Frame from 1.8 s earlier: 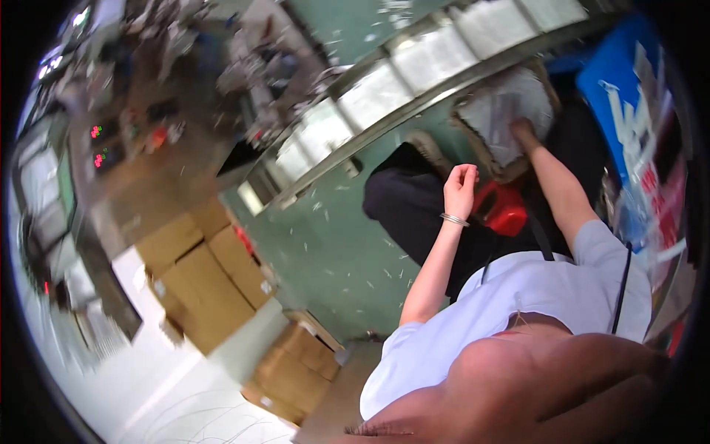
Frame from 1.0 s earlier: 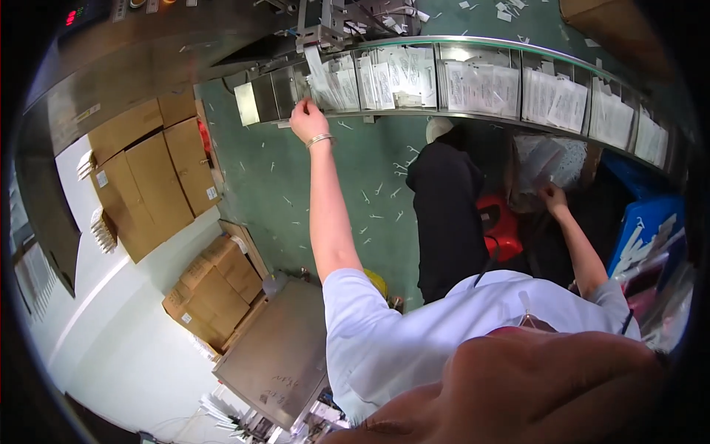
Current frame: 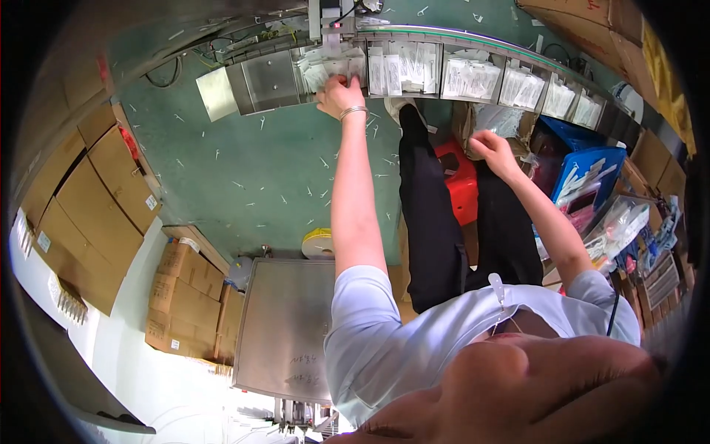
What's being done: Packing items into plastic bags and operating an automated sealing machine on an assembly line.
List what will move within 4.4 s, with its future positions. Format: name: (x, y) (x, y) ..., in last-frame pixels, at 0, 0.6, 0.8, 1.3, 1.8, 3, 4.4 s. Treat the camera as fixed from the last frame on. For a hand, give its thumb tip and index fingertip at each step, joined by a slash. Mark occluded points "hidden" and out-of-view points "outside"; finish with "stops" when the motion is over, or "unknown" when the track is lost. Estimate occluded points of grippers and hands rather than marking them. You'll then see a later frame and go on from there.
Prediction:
left hand: (355, 80)/(344, 79) (355, 79)/(351, 82) (356, 83)/(353, 85) (349, 92)/(347, 91) (351, 25)/outside unknown
right hand: (475, 141)/(474, 141) (409, 103)/(411, 104) (410, 108)/(411, 110) (384, 97)/(386, 95) unknown

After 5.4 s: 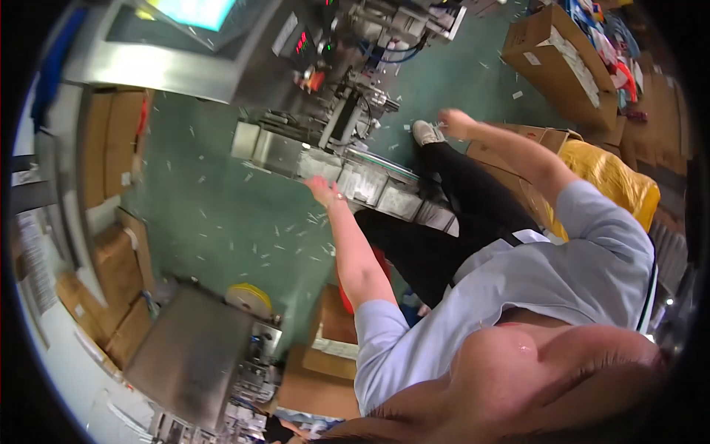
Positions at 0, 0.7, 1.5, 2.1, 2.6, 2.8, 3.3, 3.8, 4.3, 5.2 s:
long white packet: hidden hidden (414, 134) (419, 159) (637, 177) (662, 218) hidden hidden hidden hidden
left hand: (304, 181)/(314, 174) (317, 159)/(322, 155) (413, 163)/(418, 165) (417, 175)/(423, 177) (380, 209)/(381, 210) (365, 211)/(367, 214) (360, 229)/(359, 232) (368, 252)/(369, 248) (358, 285)/(356, 268) (366, 248)/(360, 232)
right hand: (441, 125)/(443, 120) (385, 59)/(379, 55) (409, 129)/(406, 127) (415, 157)/(409, 155) (622, 186)/(623, 176) (654, 222)/(658, 219) (528, 195)/(532, 183) (450, 235)/(459, 214) (434, 302)/(463, 286) (407, 243)/(408, 245)

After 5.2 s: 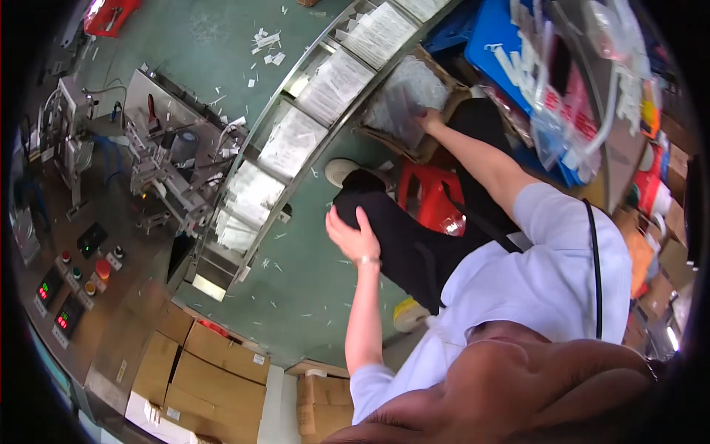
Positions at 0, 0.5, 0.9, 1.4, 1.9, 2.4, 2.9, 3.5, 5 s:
clear plastic bag: (402, 111) (410, 87) (433, 102) (414, 140) (414, 142) (426, 150) (431, 145) stops
stack of white packets: hidden hidden hidden hidden hidden hidden hidden outside (448, 149)
left hand: (360, 209)/(333, 208) (386, 169)/(366, 162) (439, 129)/(431, 124) (428, 147)/(424, 156) (423, 152)/(420, 160) (399, 163)/(405, 172) (415, 158)/(414, 168) (421, 146)/(421, 156) (426, 142)/(430, 149)
right hand: (414, 118)/(420, 115) (408, 98)/(413, 100) (427, 111)/(424, 128) (424, 148)/(426, 149) (424, 148)/(428, 145) (449, 136)/(452, 134) (445, 149)/(436, 144) (403, 1)/outside (457, 144)/(452, 133)

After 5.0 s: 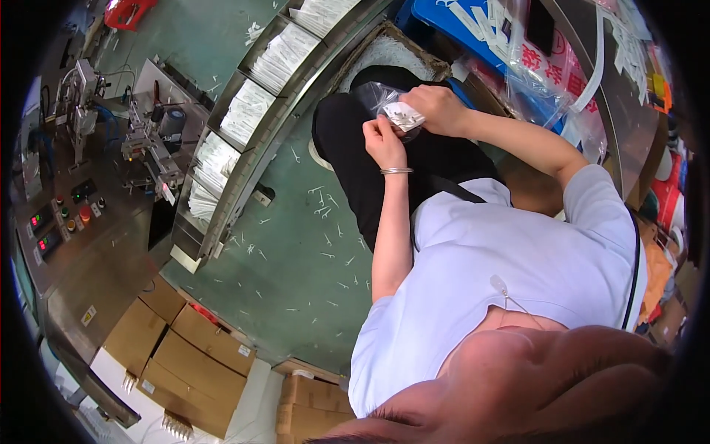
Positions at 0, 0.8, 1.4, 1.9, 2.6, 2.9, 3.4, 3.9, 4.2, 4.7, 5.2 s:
clear plastic bag: (388, 109) (362, 110) (392, 122) (400, 125) (404, 131) (406, 132) (409, 137) (398, 140) stops
stack of white packets: (403, 117) (369, 115) (403, 128) (402, 127) (408, 134) (409, 135) (413, 140) (400, 142) stops
stack of white packets: hidden hidden hidden hidden outside outside outside outside outside (398, 29) (405, 74)
left hand: (385, 114)/(391, 122) (389, 123)/(386, 132) (397, 125)/(381, 112) (409, 143)/(394, 114) (422, 148)/(389, 112) (420, 143)/(389, 110) (421, 149)/(395, 114) (376, 120)/(350, 97) outside (365, 12)/(381, 11) (386, 57)/(386, 50)
right hand: (417, 113)/(407, 99) (394, 119)/(386, 108) (414, 138)/(395, 120) (410, 116)/(402, 104) outside outside outside outside outside (388, 52)/(397, 13) (396, 103)/(399, 51)

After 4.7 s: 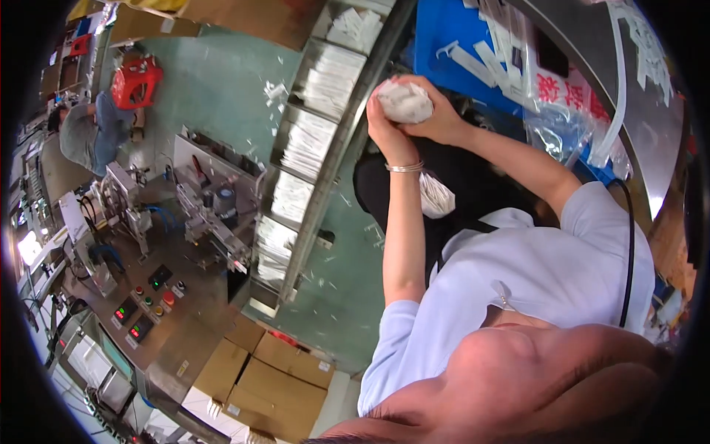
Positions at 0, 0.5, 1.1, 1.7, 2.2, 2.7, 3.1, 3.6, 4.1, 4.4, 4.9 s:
clear plastic bag: (435, 195) (435, 195) (435, 195) (434, 188) (426, 196) (426, 188) (430, 205) (443, 203) (438, 212) (435, 219) (438, 219)
stack of white packets: (405, 102) (423, 142) (417, 141) (431, 188) (423, 190) (436, 171) (431, 200) (444, 201) (438, 211) (435, 218) (437, 219)
left hand: (367, 100)/(383, 82) (402, 134)/(400, 122) (376, 154)/(392, 144) (427, 192)/(430, 194) (424, 205)/(427, 203) (424, 209)/(422, 211) (429, 210)/(427, 211) (445, 207)/(426, 198) (443, 220)/(409, 206) (278, 230)/(273, 241) (318, 248)/(318, 249)
right hand: (402, 130)/(399, 82) (422, 174)/(413, 120) (419, 167)/(408, 139) (440, 206)/(424, 189) (445, 195)/(431, 196) (434, 194)/(424, 190) (442, 212)/(433, 207) (431, 195)/(432, 192) (437, 204)/(426, 171) (434, 210)/(418, 178) (439, 202)/(427, 168)

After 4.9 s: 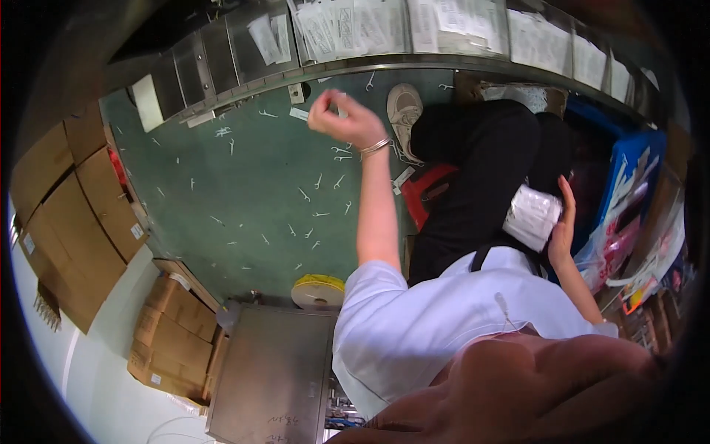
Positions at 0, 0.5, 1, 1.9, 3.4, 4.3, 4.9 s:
white floss pick packet: (300, 114) (309, 120) (303, 116) (282, 102) hidden hidden hidden
white floss pick packet: (339, 109) (339, 109) (327, 106) (294, 101) hidden hidden hidden
small bunch of white packets: hidden hidden hidden (631, 88) (612, 69) (604, 71) (610, 72)
left hand: (338, 92)/(327, 93) (316, 113)/(316, 120) (351, 102)/(338, 101) (303, 91)/(273, 92) (452, 94)/(432, 85) (444, 101)/(429, 95) (444, 106)/(433, 99)
right hand: (564, 214)/(569, 180) (593, 170)/(587, 159) (587, 171)/(584, 162) (637, 80)/(638, 85) (607, 59)/(599, 61) (607, 81)/(603, 68) (617, 90)/(613, 82)

